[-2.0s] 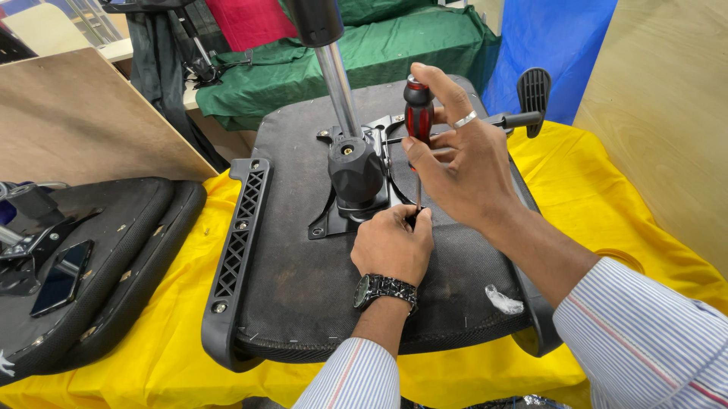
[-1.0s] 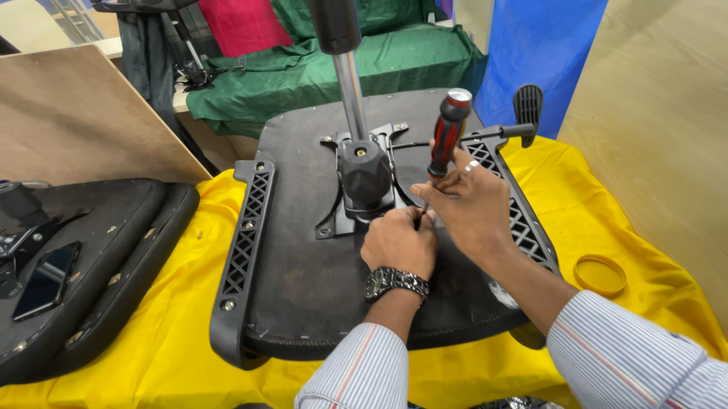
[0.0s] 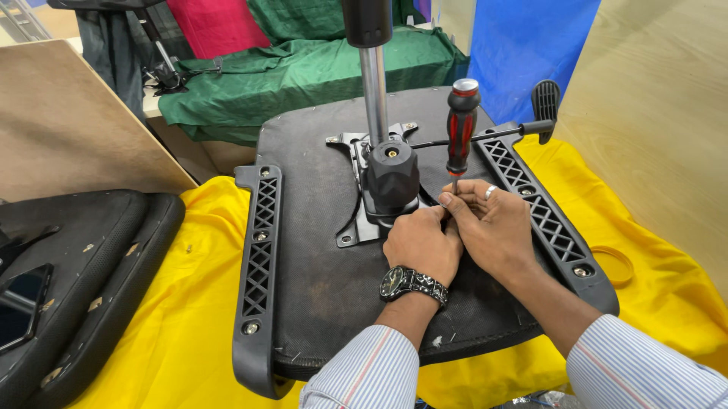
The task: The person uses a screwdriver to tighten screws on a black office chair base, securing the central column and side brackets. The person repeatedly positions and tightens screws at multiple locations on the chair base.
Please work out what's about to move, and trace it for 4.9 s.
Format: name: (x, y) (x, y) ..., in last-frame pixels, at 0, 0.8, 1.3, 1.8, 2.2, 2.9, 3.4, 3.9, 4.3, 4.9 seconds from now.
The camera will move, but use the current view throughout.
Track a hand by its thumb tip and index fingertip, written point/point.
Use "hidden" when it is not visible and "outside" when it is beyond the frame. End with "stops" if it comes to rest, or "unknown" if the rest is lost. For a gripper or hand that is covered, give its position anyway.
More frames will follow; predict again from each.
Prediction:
red and black screwdriver: (458, 148) (467, 146) (476, 146) (464, 146) (482, 143) (492, 148) (491, 147) (489, 149) (484, 144) (495, 147)
left hand: (454, 209)/(449, 218) (453, 210)/(452, 200) (452, 217)/(450, 207) stops
right hand: (446, 199)/(446, 197) (451, 198)/(449, 184) (453, 192)/(456, 185) (449, 196)/(450, 183) (457, 193)/(461, 171) (457, 191)/(463, 182) (456, 190)/(460, 179) (456, 192)/(462, 184) (455, 189)/(461, 178) (461, 192)/(467, 177)

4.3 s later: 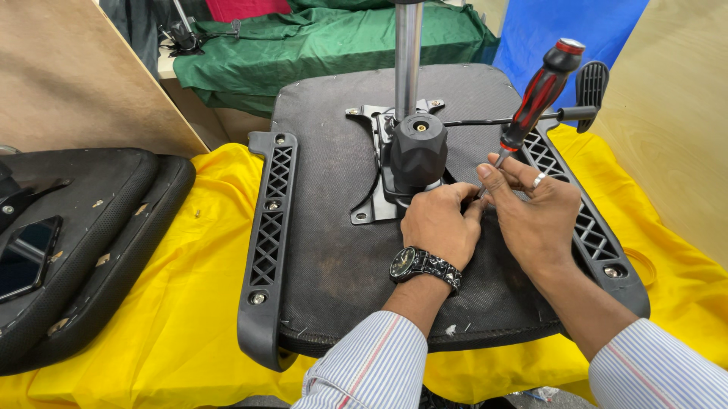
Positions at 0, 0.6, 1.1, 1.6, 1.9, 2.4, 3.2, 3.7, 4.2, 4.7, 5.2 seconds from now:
red and black screwdriver: (522, 122) (533, 126) (527, 123) (535, 120) (521, 119) (496, 127) (513, 126) (565, 159) (557, 164) (509, 130) (509, 132)
right hand: (484, 169)/(491, 158) (491, 172)/(498, 157) (484, 172)/(493, 154) (491, 172)/(498, 154) (484, 171)/(489, 158) (475, 179)/(480, 166) (479, 178)/(487, 162) (480, 175)/(485, 183) (494, 164)/(489, 159) (479, 170)/(484, 160) (478, 173)/(484, 166)

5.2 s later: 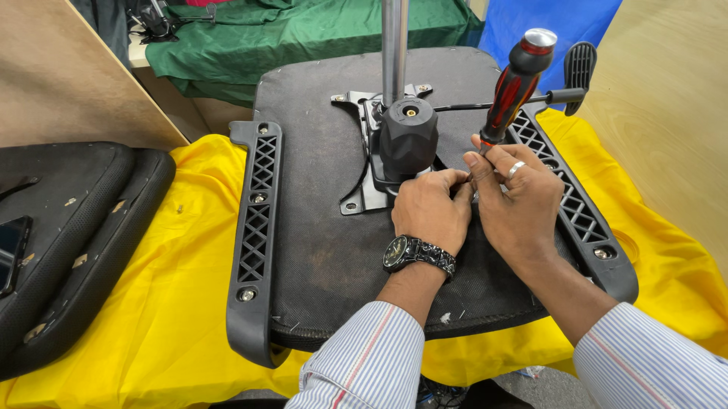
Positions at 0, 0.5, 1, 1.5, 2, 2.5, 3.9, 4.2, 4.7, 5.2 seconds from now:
red and black screwdriver: (499, 116) (499, 115) (487, 111) (501, 109) (506, 109) (508, 107) (500, 103) (487, 108) (502, 107) (510, 109)

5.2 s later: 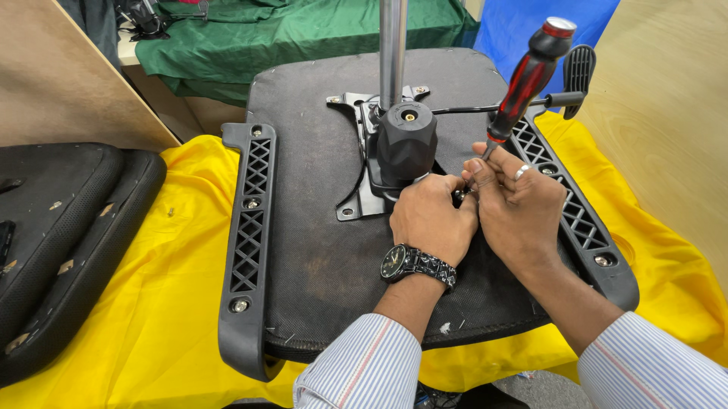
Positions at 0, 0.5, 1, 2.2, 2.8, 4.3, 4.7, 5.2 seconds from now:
red and black screwdriver: (508, 111) (494, 110) (470, 118) (505, 107) (499, 108) (498, 110) (493, 107) (483, 110)
left hand: (473, 190)/(464, 182) (475, 191)/(462, 185) (466, 192)/(456, 197) (473, 191)/(463, 182) (474, 192)/(461, 186) (470, 184)/(466, 180) stops
right hand: (474, 163)/(478, 145) (464, 164)/(471, 144) (459, 167)/(461, 151) (472, 160)/(474, 146) (466, 161)/(471, 153) (470, 164)/(474, 150) (473, 158)/(475, 142) (467, 161)/(476, 154)

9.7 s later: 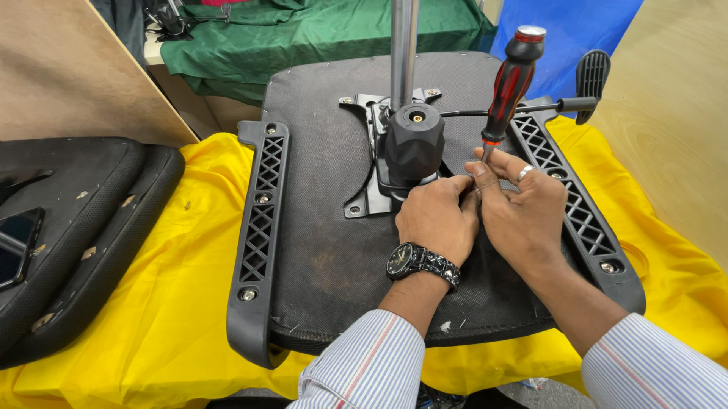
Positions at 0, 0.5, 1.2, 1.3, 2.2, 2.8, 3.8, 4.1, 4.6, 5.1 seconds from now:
red and black screwdriver: (500, 112) (501, 113) (495, 118) (499, 118) (499, 120) (511, 124) (511, 116) (501, 119) (494, 121) (493, 123)

